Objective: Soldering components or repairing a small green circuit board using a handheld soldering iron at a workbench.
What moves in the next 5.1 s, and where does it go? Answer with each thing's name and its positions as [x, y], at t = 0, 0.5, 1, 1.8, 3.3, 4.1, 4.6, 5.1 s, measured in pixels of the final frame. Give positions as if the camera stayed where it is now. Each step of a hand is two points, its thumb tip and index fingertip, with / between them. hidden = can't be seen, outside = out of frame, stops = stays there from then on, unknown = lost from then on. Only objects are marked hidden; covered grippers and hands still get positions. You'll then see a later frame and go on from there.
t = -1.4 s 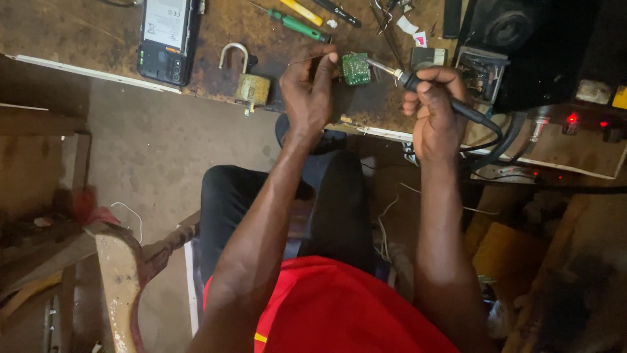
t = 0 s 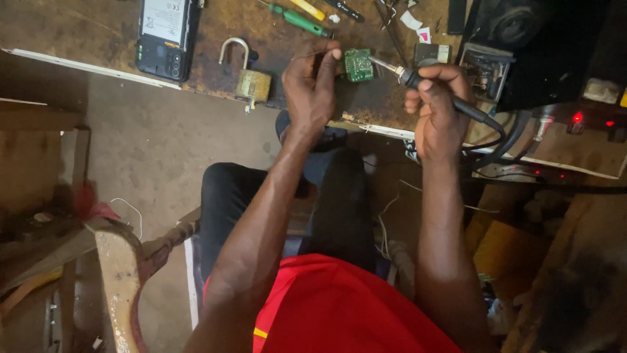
black-handled soldering iron: [433, 90] [431, 90] [431, 91] [433, 87] [426, 93] [428, 89] [429, 81] [430, 71]
left hand: [335, 56]/[337, 47] [336, 54]/[338, 48] [335, 55]/[339, 47] [356, 93]/[362, 86] outside outside unknown
right hand: [425, 81]/[425, 75] [425, 82]/[425, 76] [422, 83]/[425, 75] [431, 76]/[434, 66] [419, 85]/[424, 77] [422, 84]/[429, 73] [435, 81]/[440, 72] [436, 78]/[440, 64]

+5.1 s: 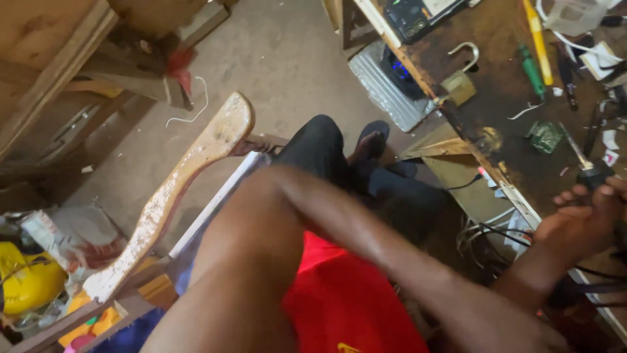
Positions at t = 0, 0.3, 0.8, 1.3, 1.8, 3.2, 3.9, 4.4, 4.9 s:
black-handled soldering iron: [598, 184] [595, 195] [585, 194] [591, 201] [590, 204] [582, 197] [586, 198] stops
thin solder wire: hidden hidden [512, 254] [536, 249] [539, 123] [534, 106] stops
left hand: outside [474, 319]/[486, 322] [500, 273]/[504, 273] [525, 256]/[532, 256] [537, 126]/[542, 124] [550, 113]/[551, 113] stops
right hand: [602, 193]/[610, 185] [596, 192]/[607, 189] [586, 183]/[595, 180] [592, 185]/[594, 183] [587, 188]/[592, 187] [578, 188]/[586, 190] stops

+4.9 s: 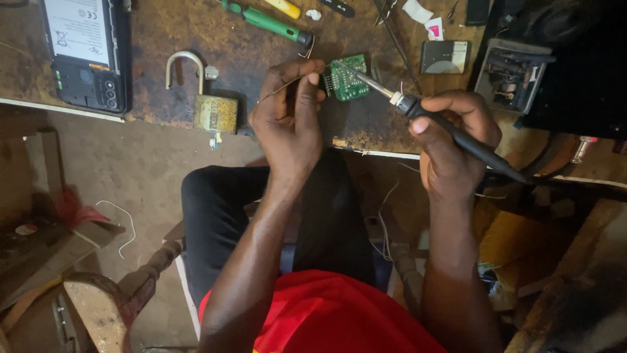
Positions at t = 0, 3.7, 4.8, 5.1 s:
left hand: [310, 77]/[317, 68] [374, 208]/[383, 209] [307, 68]/[314, 61] [307, 68]/[314, 61]
right hand: [418, 119]/[428, 107] [419, 110]/[428, 92] [412, 116]/[424, 98] [410, 116]/[421, 98]

